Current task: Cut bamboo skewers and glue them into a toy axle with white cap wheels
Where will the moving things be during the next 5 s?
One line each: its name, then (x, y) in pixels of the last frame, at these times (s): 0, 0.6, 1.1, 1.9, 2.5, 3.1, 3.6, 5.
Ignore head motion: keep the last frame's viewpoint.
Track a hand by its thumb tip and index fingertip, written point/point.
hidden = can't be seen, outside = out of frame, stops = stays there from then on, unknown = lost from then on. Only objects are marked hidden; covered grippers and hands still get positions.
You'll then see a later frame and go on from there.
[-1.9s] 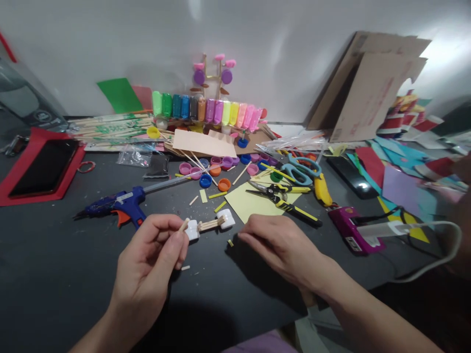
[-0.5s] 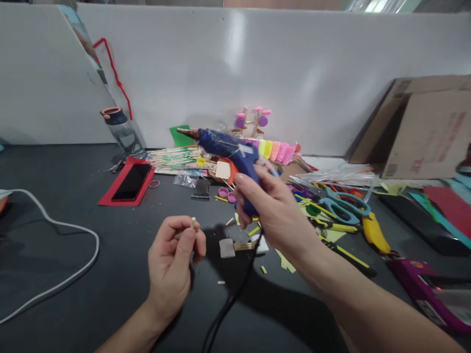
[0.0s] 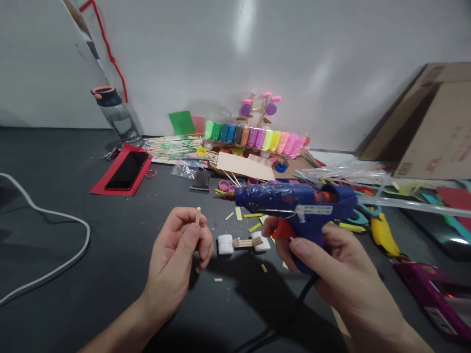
blue hot glue gun: (302, 208) (285, 222) (285, 224) (286, 224) (286, 224) (288, 225) (290, 226) (285, 214)
short bamboo skewer piece: (198, 217) (202, 217) (203, 217) (204, 218) (204, 223) (207, 220) (205, 218) (209, 221)
left hand: (197, 217)/(204, 224) (201, 217)/(206, 227) (202, 219)/(208, 229) (203, 218)/(210, 230) (204, 219)/(211, 231) (212, 222)/(207, 230) (210, 219)/(208, 229) (208, 218)/(214, 234)
right hand: (285, 233)/(275, 239) (269, 249)/(258, 251) (268, 249)/(260, 261) (268, 248)/(266, 261) (270, 245)/(268, 261) (271, 247)/(272, 267) (270, 248)/(269, 263) (269, 236)/(275, 254)

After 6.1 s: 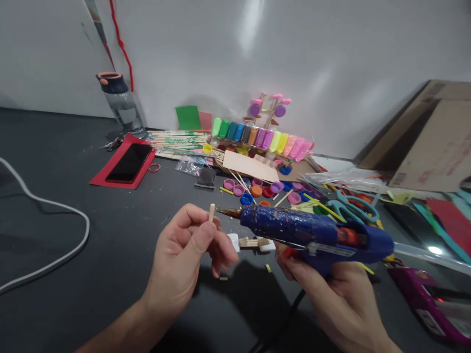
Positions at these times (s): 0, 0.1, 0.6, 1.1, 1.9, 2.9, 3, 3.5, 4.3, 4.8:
blue hot glue gun: (315, 237) (310, 235) (243, 189) (180, 195) (192, 205) stops
short bamboo skewer piece: (211, 214) (212, 214) (194, 231) (227, 240) (252, 256) (266, 270) stops
small yellow paper roll: (268, 268) (268, 268) (268, 268) (268, 268) hidden (290, 265) (288, 264) (284, 262) (284, 265) (280, 265)
left hand: (218, 215)/(214, 228) (216, 215)/(217, 228) (198, 230)/(209, 240) (219, 243)/(230, 251) (247, 257)/(250, 257) (260, 271)/(264, 274) (261, 269)/(264, 274) (260, 270)/(264, 274) (255, 270)/(262, 275) (259, 265)/(263, 273)
right hand: (280, 253)/(272, 263) (278, 251)/(271, 259) (236, 202)/(236, 218) (178, 205)/(183, 206) (267, 271)/(275, 274) (293, 269)/(294, 274) (292, 270)/(293, 275) (289, 272)/(286, 273) (288, 272)/(285, 275) (285, 272)/(283, 274)

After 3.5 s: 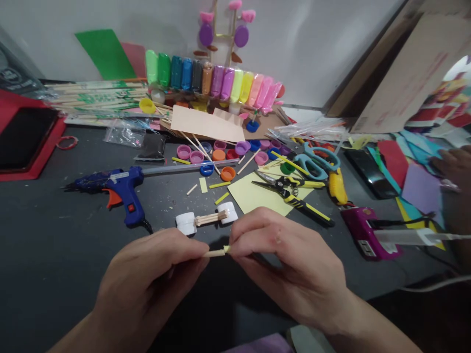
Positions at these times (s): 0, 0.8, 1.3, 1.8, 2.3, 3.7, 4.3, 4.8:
right hand: (239, 254)/(228, 264) (237, 255)/(230, 264) (234, 254)/(229, 261) (226, 257)/(223, 255) (228, 253)/(220, 253) (225, 246)/(221, 253) (230, 252)/(222, 249) (231, 246)/(221, 246)

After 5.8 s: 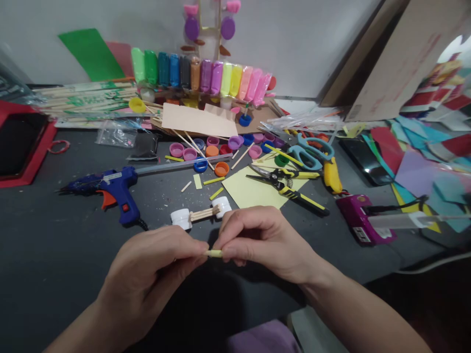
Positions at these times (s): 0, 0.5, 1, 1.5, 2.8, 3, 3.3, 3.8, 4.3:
short bamboo skewer piece: (208, 253) (205, 249) (205, 248) (195, 248) (229, 276) (231, 268) (240, 243) (220, 238) (217, 235)
small yellow paper roll: (216, 253) (215, 248) (214, 246) (213, 244) (245, 262) (246, 252) (251, 229) (231, 221) (222, 223)
left hand: (200, 252)/(206, 261) (198, 252)/(204, 260) (200, 250)/(206, 258) (194, 244)/(203, 250) (225, 281)/(219, 256) (230, 268)/(225, 240) (229, 233)/(226, 180) (208, 223)/(230, 195) (213, 225)/(228, 231)
right hand: (217, 251)/(218, 256) (212, 261)/(208, 247) (213, 253)/(211, 261) (238, 236)/(220, 228) (294, 300)/(296, 318) (261, 237)/(253, 239) (257, 258)/(240, 210) (222, 228)/(233, 240) (250, 189)/(246, 208)

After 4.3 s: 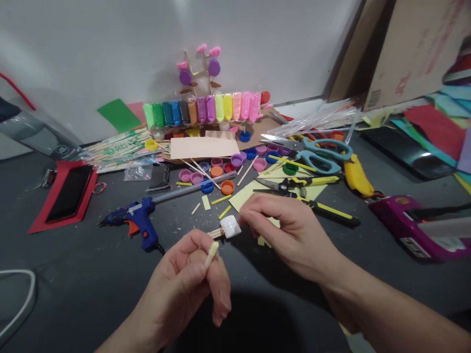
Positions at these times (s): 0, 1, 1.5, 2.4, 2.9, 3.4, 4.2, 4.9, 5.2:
short bamboo skewer piece: (208, 261) (217, 254) (211, 261) (215, 260) (214, 258) (217, 258) (228, 282) (231, 271) (227, 265)
small yellow paper roll: (213, 249) (229, 254) (227, 260) (229, 263) (228, 263) (230, 261) (236, 304) (229, 302) (226, 301)
left hand: (206, 251)/(218, 257) (210, 254)/(213, 254) (214, 262)/(216, 256) (205, 253)/(213, 253) (205, 250)/(214, 251) (207, 252)/(214, 254) (234, 275)/(225, 262) (234, 273)/(238, 290) (226, 262)/(236, 286)
right hand: (243, 211)/(243, 229) (248, 216)/(232, 228) (221, 257)/(226, 270) (240, 223)/(231, 234) (238, 228)/(240, 239) (252, 199)/(249, 207) (226, 266)/(218, 265) (235, 245)/(238, 261) (247, 209)/(255, 229)

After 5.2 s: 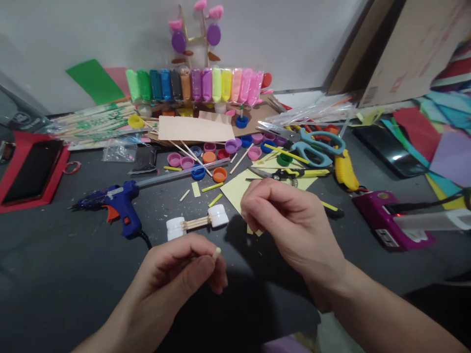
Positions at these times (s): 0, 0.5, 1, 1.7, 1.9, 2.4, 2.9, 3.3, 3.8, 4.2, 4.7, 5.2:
short bamboo skewer piece: (216, 254) (213, 268) (210, 266) (182, 239) (186, 237) (209, 255) (215, 249) (217, 244) (216, 244) (215, 241) (207, 269) (205, 269)
small yellow paper roll: (214, 292) (209, 291) (200, 277) (190, 261) (192, 259) (212, 279) (211, 276) (209, 276) (208, 277) (206, 277) (203, 278) (199, 279)
yellow paper strip: (249, 228) (249, 228) (249, 228) (249, 228) (252, 230) (240, 226) (229, 252) (223, 252) (218, 251) (216, 250) stops
left hand: (216, 252)/(225, 276) (218, 258)/(220, 284) (223, 280)/(210, 283) (185, 238)/(183, 222) (191, 233)/(187, 212) (214, 253)/(208, 237) (218, 252)/(213, 238) (213, 246)/(209, 246) (212, 247)/(210, 246) (216, 252)/(213, 241) (215, 249)/(214, 252) (212, 246)/(211, 252)
right hand: (242, 196)/(249, 218) (222, 236)/(212, 235) (208, 275)/(212, 279) (252, 196)/(252, 200) (253, 217)/(257, 214) (244, 219)/(251, 217) (221, 243)/(240, 238) (208, 254)/(225, 246) (213, 252)/(218, 264) (215, 243)/(222, 264) (216, 246)/(221, 265) (214, 248)/(220, 267)

